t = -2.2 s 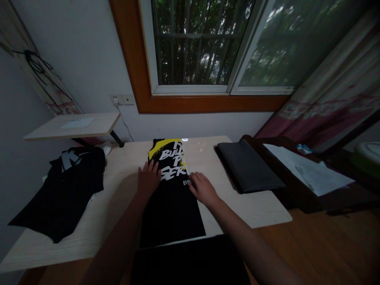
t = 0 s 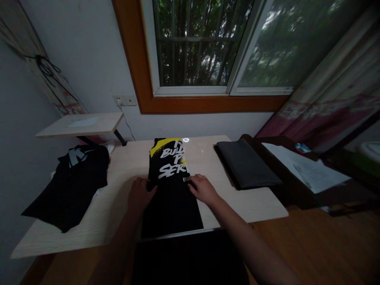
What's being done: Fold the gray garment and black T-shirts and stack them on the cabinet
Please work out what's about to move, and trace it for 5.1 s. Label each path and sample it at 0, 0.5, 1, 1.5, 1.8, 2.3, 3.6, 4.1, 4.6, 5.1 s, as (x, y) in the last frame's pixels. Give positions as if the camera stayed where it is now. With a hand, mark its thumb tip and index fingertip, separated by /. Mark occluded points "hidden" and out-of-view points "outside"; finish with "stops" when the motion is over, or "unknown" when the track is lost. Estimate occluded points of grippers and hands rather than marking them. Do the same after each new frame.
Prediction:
left hand: (155, 186)/(150, 183) (156, 187)/(150, 183) (152, 186)/(149, 189) (152, 191)/(149, 193) (150, 193)/(147, 190) (152, 197)/(150, 186) (169, 179)/(168, 168) (151, 168)/(151, 162) (151, 162)/(151, 160) (147, 162)/(147, 162)
right hand: (190, 186)/(187, 182) (190, 186)/(187, 182) (190, 186)/(188, 183) (190, 187)/(189, 183) (190, 188)/(188, 183) (187, 191)/(184, 181) (185, 208)/(179, 185) unknown

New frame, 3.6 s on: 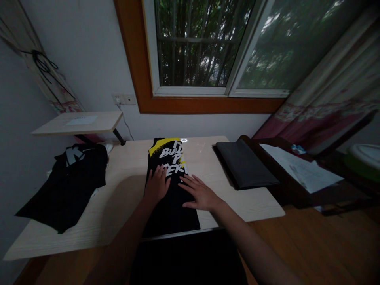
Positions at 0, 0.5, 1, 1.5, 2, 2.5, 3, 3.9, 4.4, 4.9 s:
left hand: (169, 178)/(168, 168) (150, 167)/(151, 162) (151, 161)/(151, 160) (147, 161)/(147, 162) (151, 162)/(149, 162) (153, 161)/(153, 158) (165, 162)/(162, 154) (154, 169)/(155, 165) (152, 177)/(154, 176) (153, 178)/(151, 185)

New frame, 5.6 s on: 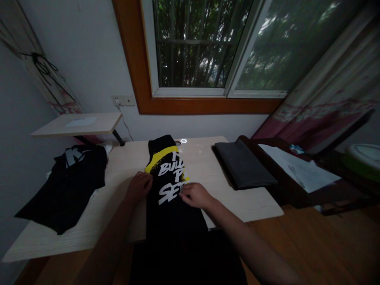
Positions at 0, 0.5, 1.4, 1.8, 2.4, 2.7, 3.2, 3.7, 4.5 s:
left hand: (151, 180)/(153, 181) (148, 177)/(151, 176) (149, 177)/(151, 177) (152, 180)/(156, 174) (153, 180)/(159, 172) (152, 180)/(158, 172) (152, 179)/(157, 174) (152, 178)/(156, 176) (152, 174)/(155, 171)
right hand: (181, 195)/(185, 198) (189, 181)/(186, 177) (189, 183)/(185, 178) (189, 188)/(184, 182) (174, 165)/(176, 156) (180, 159)/(180, 153) (183, 168)/(180, 160) (185, 185)/(180, 177) (185, 175)/(182, 168)

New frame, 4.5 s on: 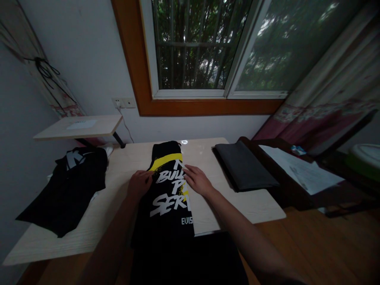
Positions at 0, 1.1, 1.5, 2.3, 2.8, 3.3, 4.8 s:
black T-shirt with white and yellow print: (166, 201) (166, 200) (170, 195) (171, 196) (171, 195) (173, 191) (170, 189)
left hand: (152, 176)/(155, 173) (149, 175)/(151, 175) (154, 177)/(156, 168) (152, 182)/(156, 178) (153, 185)/(158, 178) (153, 175)/(157, 168) (148, 196)/(159, 190)
right hand: (185, 177)/(182, 170) (179, 172)/(176, 165) (180, 164)/(179, 158) (188, 178)/(185, 176) (188, 178)/(185, 179) (188, 170)/(185, 169) (192, 193)/(188, 193)

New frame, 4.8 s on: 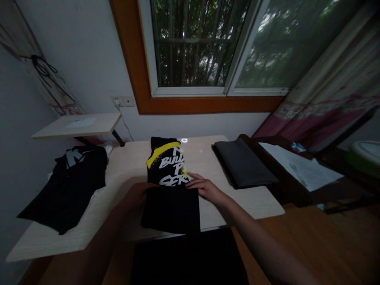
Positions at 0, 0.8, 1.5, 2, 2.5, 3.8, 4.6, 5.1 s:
black T-shirt with white and yellow print: (170, 187) (168, 176) (169, 179) (170, 178) (170, 181) (175, 184) (174, 180) (173, 182)
left hand: (148, 193)/(159, 187) (146, 183)/(151, 173) (145, 189)/(158, 178) unknown
right hand: (191, 190)/(187, 190) (186, 176)/(185, 167) (187, 186)/(182, 169) (183, 165)/(183, 168) (185, 177)/(185, 164) unknown

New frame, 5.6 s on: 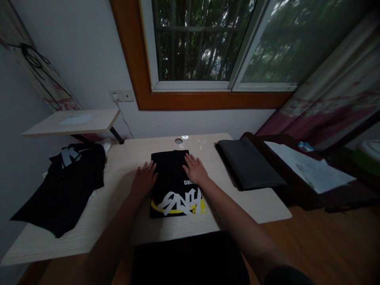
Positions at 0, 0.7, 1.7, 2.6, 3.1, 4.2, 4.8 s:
left hand: (157, 175)/(158, 164) (154, 194)/(155, 183) (149, 196)/(153, 187) (147, 200)/(156, 193) (147, 200)/(156, 195) (167, 180)/(169, 169) (166, 179)/(165, 167)
right hand: (184, 166)/(184, 157) (195, 178)/(191, 170) (198, 179)/(194, 172) (197, 179)/(193, 175) (197, 179)/(193, 175) (172, 177)/(170, 168) (178, 179)/(179, 167)

